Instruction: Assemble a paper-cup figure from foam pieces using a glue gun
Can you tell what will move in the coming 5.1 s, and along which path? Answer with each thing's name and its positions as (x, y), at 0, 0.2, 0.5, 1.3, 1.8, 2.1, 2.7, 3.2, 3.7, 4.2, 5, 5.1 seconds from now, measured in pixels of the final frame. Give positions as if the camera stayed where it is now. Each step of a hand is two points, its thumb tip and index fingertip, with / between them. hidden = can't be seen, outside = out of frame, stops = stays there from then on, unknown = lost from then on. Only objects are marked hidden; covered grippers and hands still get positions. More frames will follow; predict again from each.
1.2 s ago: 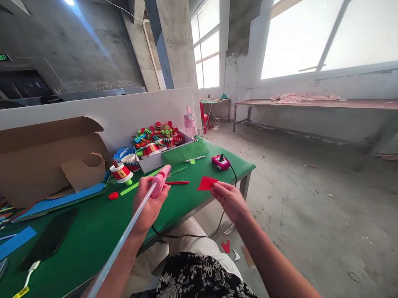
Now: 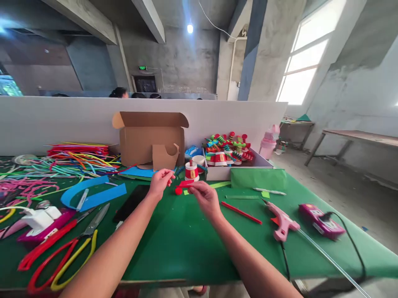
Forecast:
red foam piece: (187, 184) (183, 186) (181, 192) (186, 190) (192, 190) (194, 190) (189, 188) (189, 188) (186, 190) (187, 194) stops
left hand: (178, 169)/(175, 174) (172, 171)/(171, 176) (182, 178)/(183, 186) (185, 184)/(184, 187) (187, 189)/(197, 189) (187, 189)/(198, 186) (186, 184)/(185, 184) (189, 184)/(185, 184) (189, 184)/(185, 185) (185, 191)/(193, 190) (184, 190)/(190, 192) (184, 190)/(190, 193)
right hand: (192, 188)/(187, 189) (187, 192)/(182, 192) (188, 196)/(180, 196) (190, 188)/(191, 192) (194, 187)/(197, 192) (195, 186)/(197, 192) (195, 187)/(196, 192) (196, 185)/(197, 190) (193, 189)/(194, 193) stops

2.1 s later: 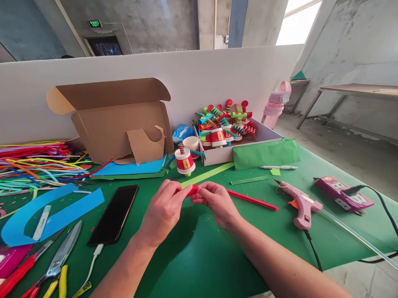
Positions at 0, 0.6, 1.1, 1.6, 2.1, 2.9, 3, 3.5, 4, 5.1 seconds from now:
red foam piece: (192, 190) (185, 189) (186, 190) (182, 194) (183, 200) (186, 199) (186, 199) (186, 199) (187, 198) (188, 186)
left hand: (183, 192)/(197, 185) (180, 184)/(179, 182) (184, 183)/(179, 181) (184, 184)/(180, 184) (180, 194)/(191, 192) (179, 193)/(188, 196) (179, 194)/(188, 196) (179, 196)/(190, 196) (178, 195)/(190, 195) (185, 185)/(185, 190)
right hand: (193, 186)/(197, 191) (193, 188)/(196, 192) (195, 187)/(197, 191) (191, 194)/(194, 197) (190, 197)/(194, 201) (195, 196)/(196, 198) (195, 196)/(195, 199) (194, 195)/(196, 199) (197, 192)/(196, 195) (196, 183)/(197, 187)

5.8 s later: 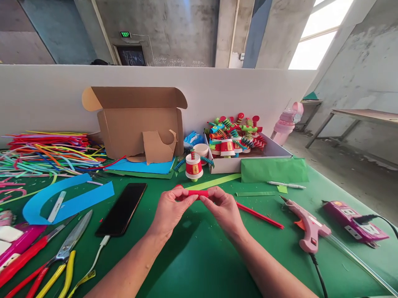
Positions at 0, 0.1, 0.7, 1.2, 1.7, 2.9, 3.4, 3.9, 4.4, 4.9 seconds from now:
red foam piece: (198, 194) (198, 193) (194, 194) (199, 198) (200, 201) (201, 202) (196, 200) (193, 193) (208, 196) (201, 192)
left hand: (201, 194)/(197, 198) (199, 192)/(196, 196) (192, 193)/(191, 197) (198, 200)/(199, 185) (195, 197)/(196, 193) (194, 198)/(198, 197) (192, 195)/(194, 197) (192, 193)/(187, 195) (193, 192)/(193, 188) (198, 195)/(196, 198)
right hand: (201, 195)/(203, 198) (201, 195)/(203, 198) (199, 200)/(203, 181) (193, 203)/(193, 201) (194, 210)/(197, 209) (192, 207)/(195, 200) (206, 190)/(200, 187) (201, 195)/(195, 188) (209, 183)/(202, 187) (211, 182)/(206, 189)

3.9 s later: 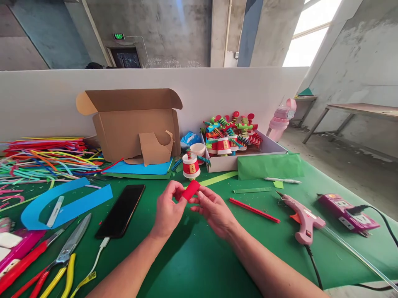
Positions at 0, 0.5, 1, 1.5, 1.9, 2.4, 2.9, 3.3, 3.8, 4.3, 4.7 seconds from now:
red foam piece: (190, 191) (205, 193) (197, 190) (197, 189) (195, 189) (197, 186) (196, 188) (196, 190) (195, 188) (193, 183) (201, 191)
left hand: (189, 191)/(184, 194) (190, 190)/(190, 187) (195, 193)/(193, 196) (195, 193)/(194, 195) (196, 193)/(194, 197) (191, 189)/(192, 189) (190, 189)/(190, 194) (197, 194)/(195, 194) (190, 185)/(189, 197) (189, 189)/(190, 189) (193, 193)/(196, 192)
right hand: (197, 193)/(192, 187) (205, 180)/(199, 185) (207, 180)/(203, 187) (197, 192)/(197, 192) (196, 192)/(196, 194) (201, 188)/(198, 189) (202, 186)/(196, 189) (197, 193)/(199, 196) (202, 186)/(197, 192) (208, 182)/(205, 177) (204, 186)/(203, 187)

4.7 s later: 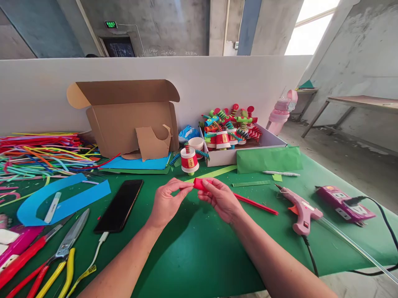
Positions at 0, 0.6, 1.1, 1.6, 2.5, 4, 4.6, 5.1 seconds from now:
red foam piece: (200, 185) (195, 186) (193, 184) (194, 185) (198, 183) (197, 181) (196, 183) (186, 184)
left hand: (192, 187)/(195, 186) (193, 190)/(195, 184) (193, 188)/(191, 178) (194, 187)/(191, 180) (183, 183)/(184, 180) (183, 177)/(186, 181) (190, 183)/(187, 184) (187, 184)/(184, 184)
right hand: (203, 180)/(201, 181) (194, 189)/(193, 182) (194, 190)/(195, 179) (196, 186)/(195, 180) (201, 183)/(199, 177) (202, 181)/(202, 183) (201, 182)/(201, 184) (200, 181)/(196, 184)

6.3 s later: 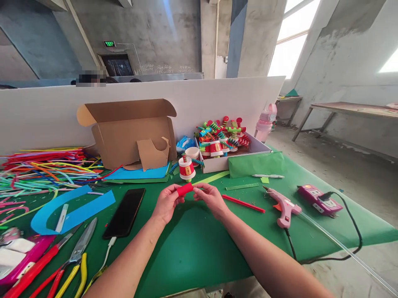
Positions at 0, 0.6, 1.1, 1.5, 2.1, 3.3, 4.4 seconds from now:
red foam piece: (185, 190) (187, 191) (190, 185) (193, 186) (194, 185) (189, 185) (188, 186)

